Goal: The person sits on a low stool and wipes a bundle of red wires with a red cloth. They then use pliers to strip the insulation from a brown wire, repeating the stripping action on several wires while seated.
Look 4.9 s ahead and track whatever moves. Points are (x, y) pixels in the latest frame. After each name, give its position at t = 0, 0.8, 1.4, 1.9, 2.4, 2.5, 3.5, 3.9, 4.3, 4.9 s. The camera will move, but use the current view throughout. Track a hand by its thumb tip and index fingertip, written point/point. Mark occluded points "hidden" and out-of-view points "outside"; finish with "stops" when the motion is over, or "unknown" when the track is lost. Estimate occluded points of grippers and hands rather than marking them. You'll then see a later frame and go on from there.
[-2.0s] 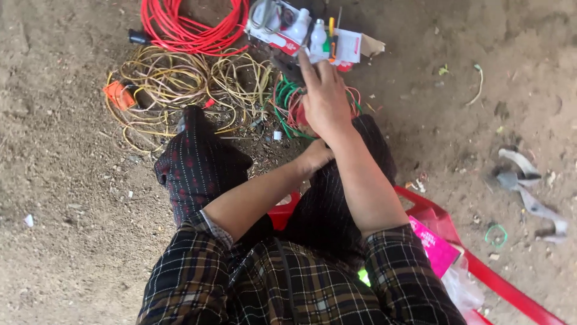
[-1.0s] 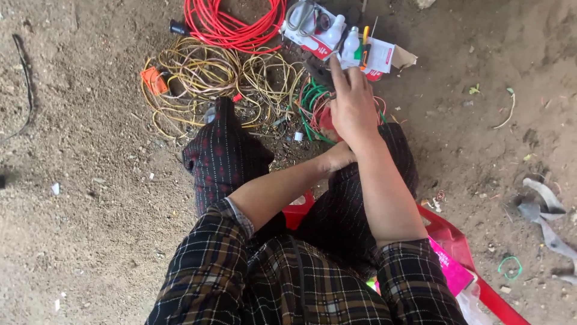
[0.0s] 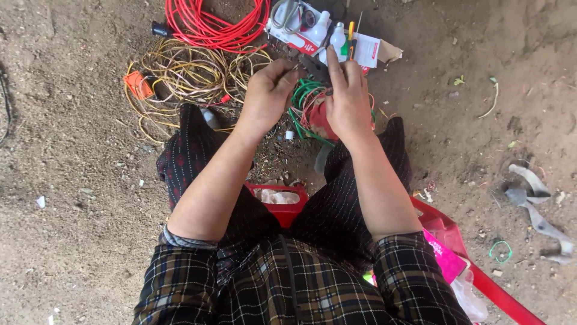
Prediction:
left hand: (294, 74)/(299, 81) (298, 72)/(293, 83) (297, 72)/(296, 84) (294, 74)/(297, 78) (296, 73)/(293, 88) (298, 73)/(291, 90) (291, 68)/(301, 71) (287, 75)/(300, 62) (297, 78)/(297, 87) (298, 79)/(306, 84)

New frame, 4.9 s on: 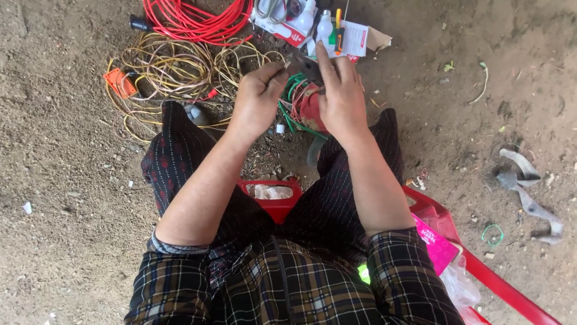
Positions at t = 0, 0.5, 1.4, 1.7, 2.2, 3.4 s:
red and black pliers: (312, 72) (328, 67) (310, 77) (302, 79) (371, 68) (341, 95)
left hand: (283, 75)/(292, 80) (282, 69)/(295, 72) (273, 61)/(283, 75) (278, 65)/(280, 82) (253, 57)/(265, 52) unknown
right hand: (329, 88)/(323, 49) (329, 78)/(339, 37) (311, 92)/(314, 51) (312, 91)/(312, 51) (358, 73)/(365, 58) (327, 91)/(321, 71)

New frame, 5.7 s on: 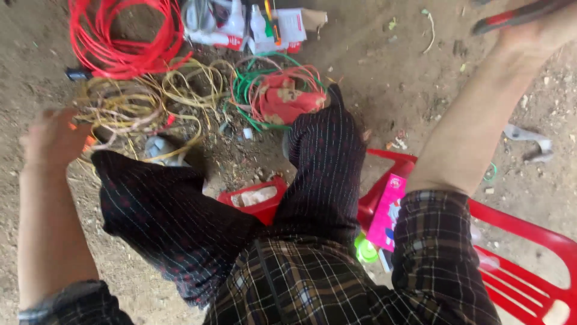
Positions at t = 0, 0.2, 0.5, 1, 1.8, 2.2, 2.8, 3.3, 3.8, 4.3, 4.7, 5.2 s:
red and black pliers: (523, 14) (415, 21) (239, 58) (234, 81) (226, 82) (233, 73) (224, 84) (215, 91) (230, 87) (246, 67) (227, 72) (229, 89)
brown wire: hidden outside (305, 18) (160, 54) (180, 68) (180, 70) (179, 74) (191, 87) (180, 85) (153, 114) (185, 69) (169, 60)
left hand: (87, 128)/(76, 115) (150, 90)/(138, 60) (243, 93)/(208, 42) (160, 63)/(146, 56) (163, 67)/(169, 68) (95, 47)/(112, 52) (166, 76)/(174, 68) (187, 90)/(189, 89) (168, 96)/(167, 99) (141, 121)/(144, 121) (181, 80)/(194, 90) (153, 70)/(168, 78)
right hand: (570, 2)/outside (391, 12)/(375, 20) (226, 97)/(215, 58) (219, 96)/(220, 87) (220, 96)/(218, 93) (225, 87)/(224, 84) (218, 97)/(215, 91) (218, 109)/(204, 78) (222, 102)/(223, 93) (237, 76)/(237, 70) (220, 85)/(218, 82) (223, 98)/(211, 84)

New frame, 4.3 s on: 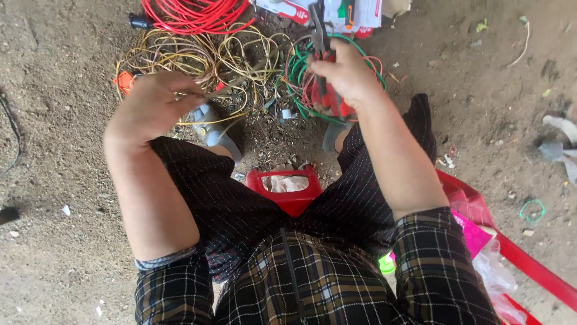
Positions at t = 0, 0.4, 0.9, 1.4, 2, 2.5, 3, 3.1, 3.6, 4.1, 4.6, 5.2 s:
red and black pliers: (324, 56) (303, 60) (300, 78) (291, 86) (286, 89) (307, 76) (367, 47) (368, 44) (308, 56) (307, 72) (370, 34) (368, 37)
brown wire: (216, 93) (264, 53) (252, 42) (237, 29) (235, 36) (168, 68) (116, 93) (103, 85) (133, 106) (165, 129) (184, 23) (224, 70)
left hand: (203, 98)/(206, 98) (258, 65)/(267, 77) (234, 52)/(246, 62) (214, 47)/(218, 59) (207, 53)/(218, 59) (152, 51)/(180, 60) (21, 50)/(23, 59) (14, 45)/(11, 25) (193, 35)/(188, 12) (263, 41)/(268, 45) (164, 29)/(179, 68) (219, 52)/(229, 46)
right hand: (311, 65)/(312, 57) (292, 73)/(290, 68) (290, 87)/(281, 69) (282, 95)/(274, 79) (279, 97)/(268, 80) (298, 71)/(293, 54) (364, 28)/(363, 22) (362, 29)/(366, 20) (305, 71)/(309, 34) (294, 80)/(292, 74) (359, 25)/(363, 13) (358, 28)/(359, 19)

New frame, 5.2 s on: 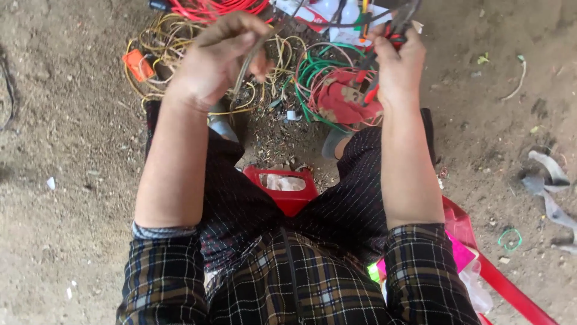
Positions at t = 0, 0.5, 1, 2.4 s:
red and black pliers: (388, 47) (387, 38) (395, 38) (327, 76)
brown wire: (251, 56) (258, 67) (309, 31) (288, 28)
left hand: (255, 35)/(266, 31) (289, 57)/(303, 82) (279, 59)/(285, 56) (295, 58)/(287, 61)
right hand: (379, 37)/(382, 29) (374, 35)/(375, 31) (377, 42)/(376, 35) (320, 86)/(313, 79)

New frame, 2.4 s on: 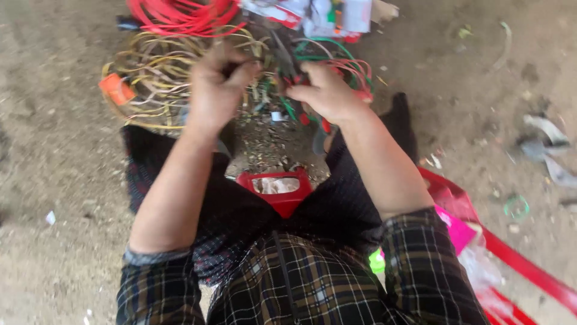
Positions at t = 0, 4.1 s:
red and black pliers: (294, 77) (329, 29)
brown wire: (243, 36) (242, 21)
left hand: (257, 65)/(248, 69) (149, 25)/(144, 20)
right hand: (288, 89)/(281, 82) (333, 57)/(343, 16)

